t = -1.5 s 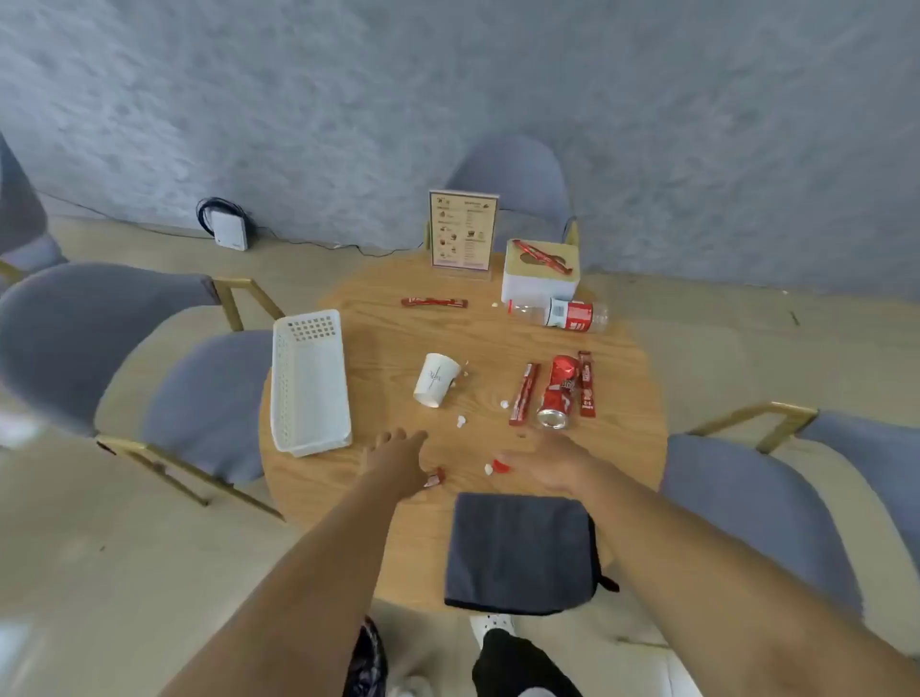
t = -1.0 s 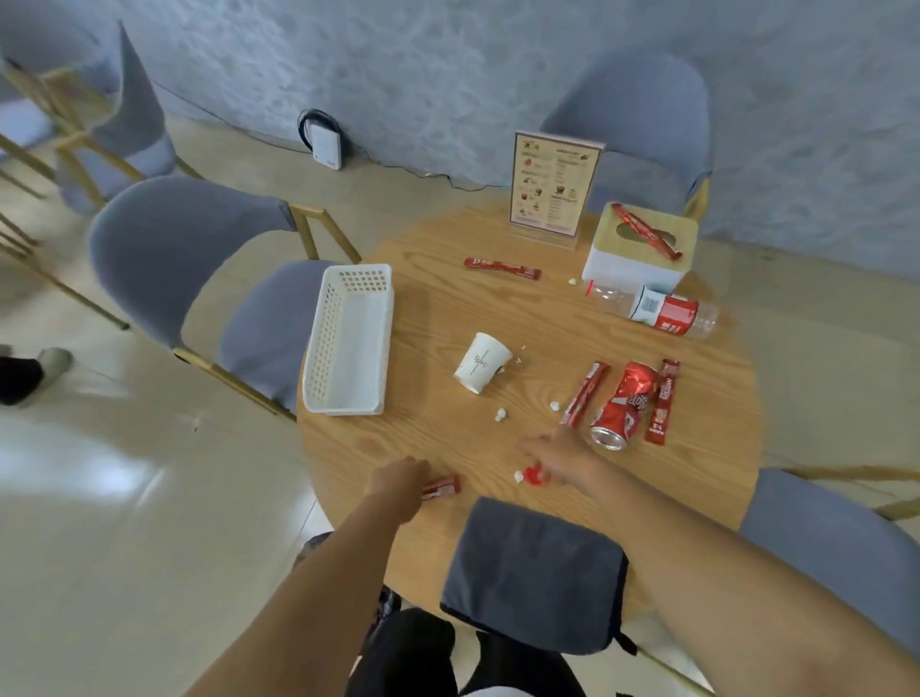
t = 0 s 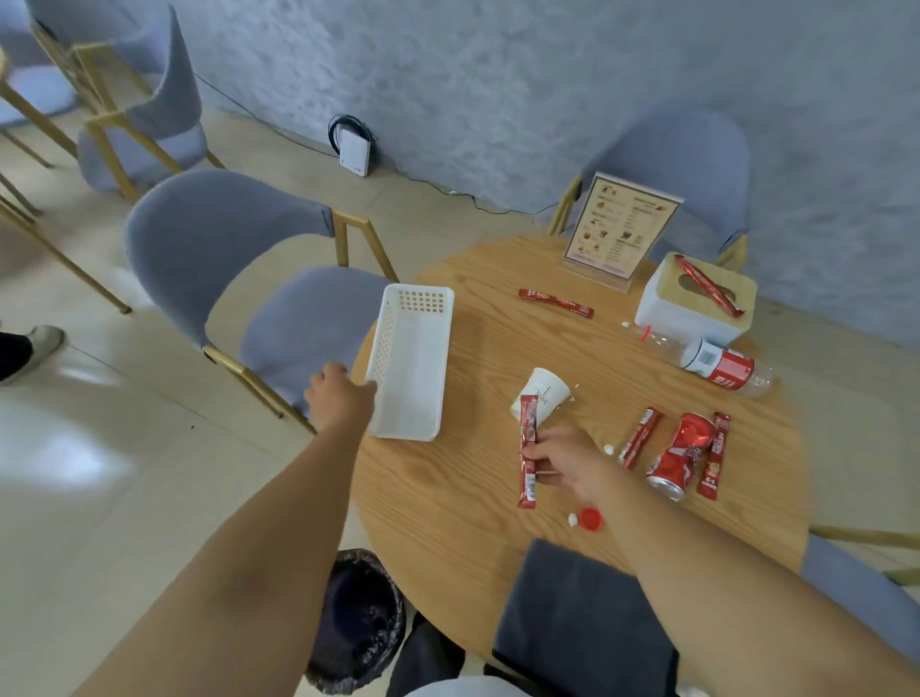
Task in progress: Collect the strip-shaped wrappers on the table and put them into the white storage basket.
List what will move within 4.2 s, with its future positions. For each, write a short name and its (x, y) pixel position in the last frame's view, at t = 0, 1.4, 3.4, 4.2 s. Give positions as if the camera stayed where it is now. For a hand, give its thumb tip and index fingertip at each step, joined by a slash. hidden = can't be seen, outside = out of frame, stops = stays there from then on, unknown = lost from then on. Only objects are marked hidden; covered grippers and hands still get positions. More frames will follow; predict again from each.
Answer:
white plastic storage basket: (410, 361) (428, 446) (433, 437) (445, 440)
red strip wrapper: (528, 451) (429, 475) stops
red strip wrapper: (640, 437) (640, 437) (417, 466) (441, 476)
left hand: (371, 386)/(352, 381) (411, 464)/(397, 441) (420, 463)/(406, 442) (437, 466)/(423, 452)
right hand: (525, 457)/(520, 450) (527, 394)/(524, 391) (415, 470)/(418, 467) (666, 393)/(653, 398)

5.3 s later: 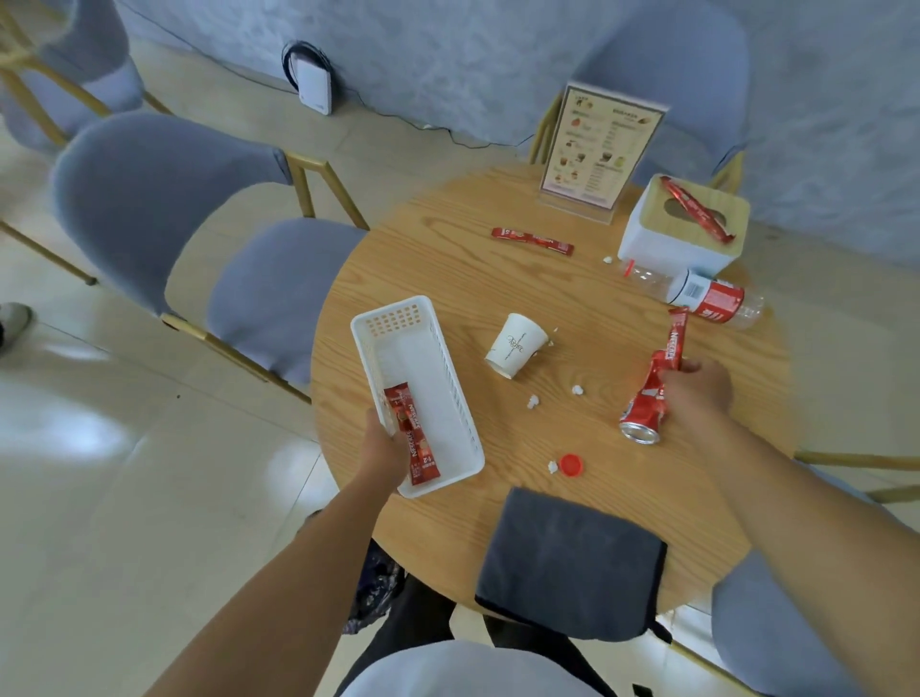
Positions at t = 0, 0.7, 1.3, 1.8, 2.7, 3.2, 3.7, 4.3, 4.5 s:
white plastic storage basket: (417, 395) (416, 391) (418, 394) (416, 396) (422, 372) (420, 370) (423, 370) (432, 368) (425, 365)
red strip wrapper: (674, 349) (422, 411) (422, 416) (433, 406) (433, 406) (433, 406) (433, 406) (433, 406) hidden
red strip wrapper: (532, 240) (532, 240) (532, 240) (532, 240) (532, 240) (523, 282) (477, 291) (444, 378) (438, 372)
left hand: (407, 422)/(394, 406) (403, 428)/(394, 405) (403, 430)/(394, 410) (395, 382)/(398, 374) (397, 357)/(396, 344) (392, 360)/(389, 339) (395, 354)/(392, 343) (400, 354)/(399, 349) (402, 356)/(392, 343)
right hand: (662, 373)/(667, 366) (424, 429)/(428, 424) (414, 440)/(424, 429) (446, 350)/(438, 354) (525, 258)/(549, 220) (523, 282)/(526, 284) (463, 288)/(465, 298) (441, 385)/(435, 394) (435, 392)/(438, 397)

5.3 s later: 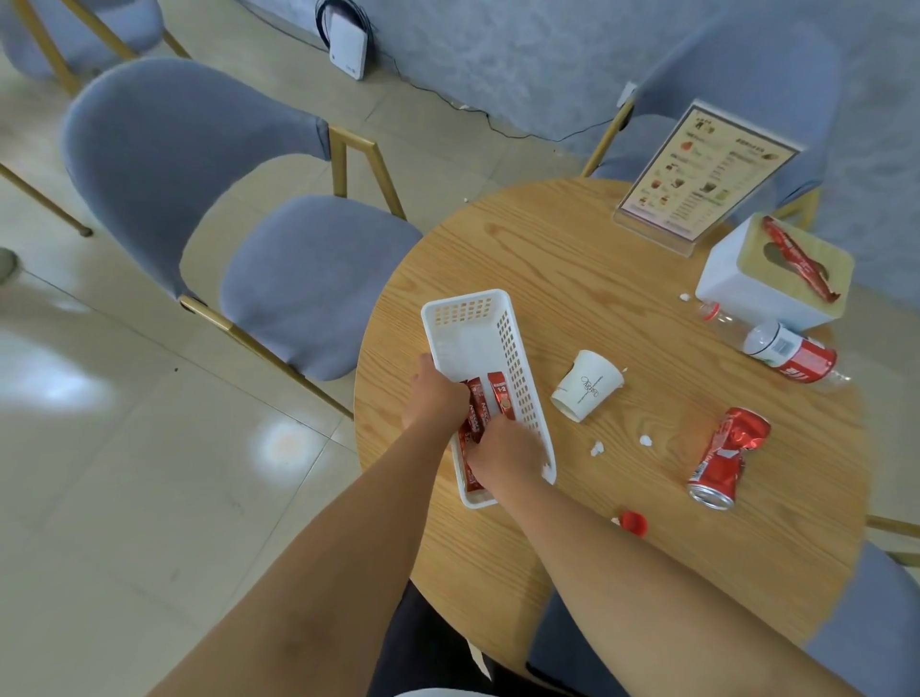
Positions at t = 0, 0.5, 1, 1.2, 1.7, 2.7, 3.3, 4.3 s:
red strip wrapper: (503, 402) (498, 390) (512, 427) (505, 419) hidden hidden hidden hidden
right hand: (471, 433)/(489, 438) (480, 411)/(484, 417) (512, 376)/(497, 388) (500, 416)/(483, 408) (487, 425)/(484, 401) (489, 437)/(498, 415) (475, 413)/(493, 390) (475, 436)/(505, 384)

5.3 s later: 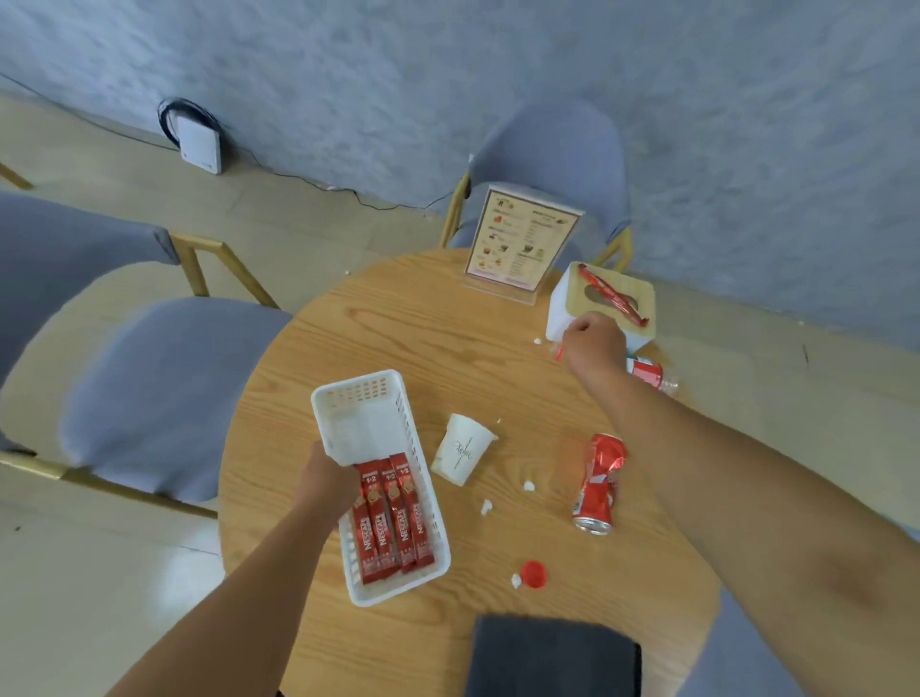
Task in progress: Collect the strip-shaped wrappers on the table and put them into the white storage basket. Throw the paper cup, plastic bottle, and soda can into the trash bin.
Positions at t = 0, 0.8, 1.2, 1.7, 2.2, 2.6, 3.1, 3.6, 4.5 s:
white plastic storage basket: (381, 486) (381, 487) (387, 478) (390, 471) (388, 470) (388, 472) (362, 487) (300, 466) (298, 468)
red strip wrapper: (611, 295) (575, 303) (469, 425) (420, 462) (376, 514) (369, 525) hidden hidden hidden
left hand: (358, 456)/(361, 466) (357, 459)/(372, 462) (362, 454)/(364, 446) (358, 456)/(357, 451) (352, 466)/(345, 451) (351, 460)/(353, 457) (325, 496)/(330, 475) (267, 469)/(274, 445) (478, 484)/(471, 435)
right hand: (573, 336)/(565, 330) (587, 325)/(576, 314) (481, 444)/(484, 444) (449, 464)/(456, 458) (398, 542)/(382, 530) (393, 514)/(387, 519) (407, 533)/(383, 518) (321, 530)/(322, 497) (557, 534)/(547, 538)

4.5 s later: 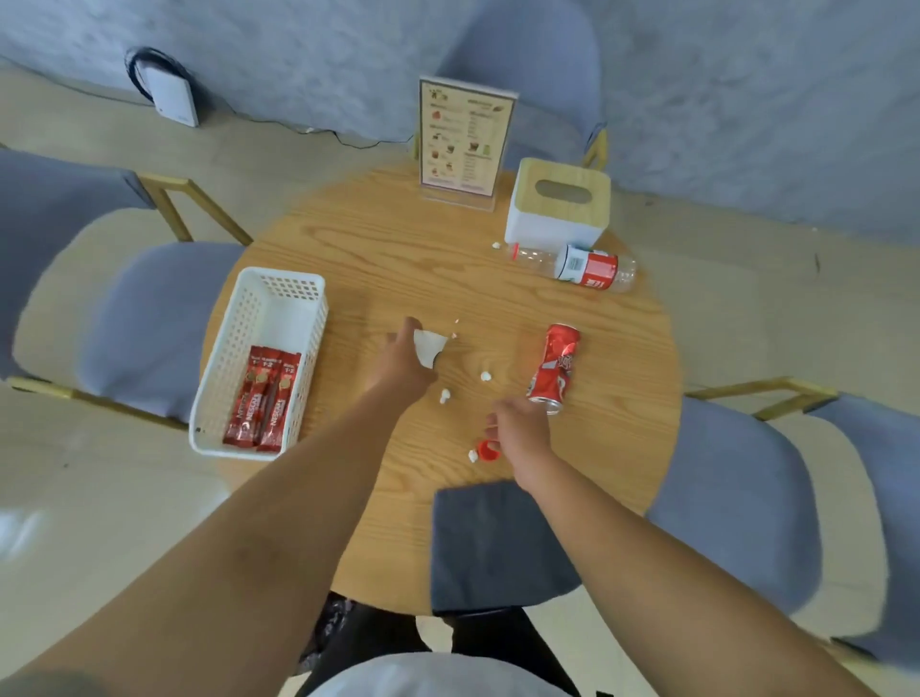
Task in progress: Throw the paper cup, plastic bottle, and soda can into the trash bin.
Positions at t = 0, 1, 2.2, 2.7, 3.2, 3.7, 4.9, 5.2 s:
white paper cup: (425, 349) outside (299, 610) stops
clear plastic bottle with red label: (575, 264) (575, 264) (575, 264) (575, 264) (575, 264) (575, 264) (566, 274) (547, 276)
red bottle cap: (487, 450) (487, 450) (487, 450) (487, 450) (487, 450) (487, 450) (467, 431) (401, 451)
left hand: (428, 376)/(420, 333) outside (292, 654)/(292, 645) outside (289, 681)/(304, 681) (419, 516)/(419, 500) (465, 432)/(471, 417) (419, 454)/(409, 452)
right hand: (499, 410)/(489, 414) outside (299, 630)/(316, 611) outside/(298, 681) (406, 668)/(410, 665) (558, 476)/(560, 476) (577, 299)/(593, 259) (555, 314)/(564, 270)

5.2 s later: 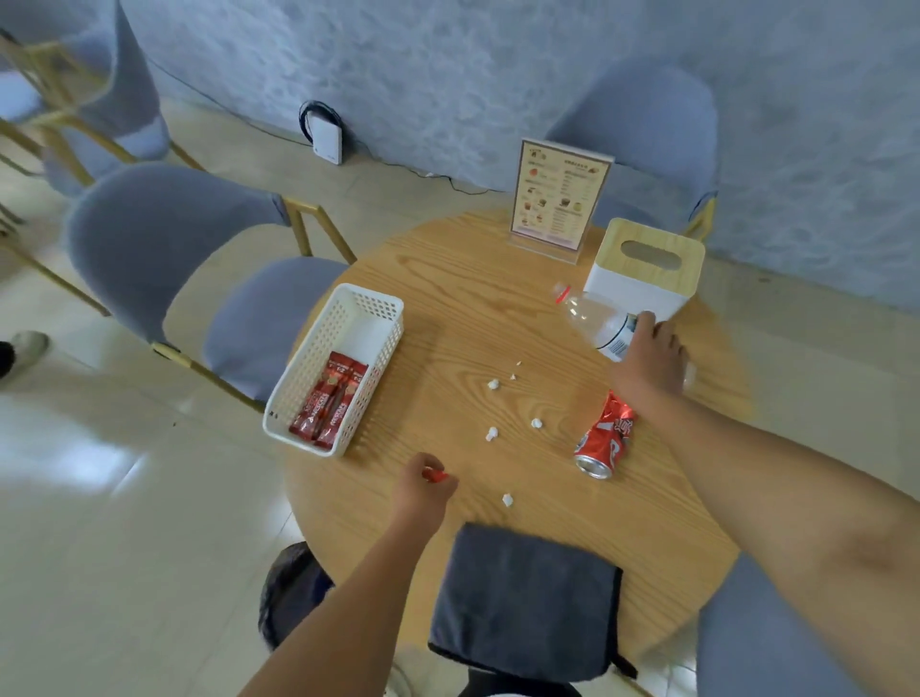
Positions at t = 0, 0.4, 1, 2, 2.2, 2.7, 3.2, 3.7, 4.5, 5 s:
clear plastic bottle with red label: (617, 333) (434, 483) outside outside outside outside outside outside (269, 594) hidden
red bottle cap: (434, 474) (312, 535) outside outside outside (132, 690) (198, 671) (248, 657) (288, 602) hidden
left hand: (450, 482)/(441, 477) (307, 532)/(315, 533) outside outside outside (112, 670)/(128, 649) outside/(151, 681) (258, 688)/(266, 679) (302, 640)/(304, 639) (235, 641)/(219, 666)
right hand: (618, 374)/(636, 331) (447, 527)/(449, 471) outside/(281, 672) outside outside outside outside outside (315, 631)/(314, 638) (285, 632)/(282, 637)

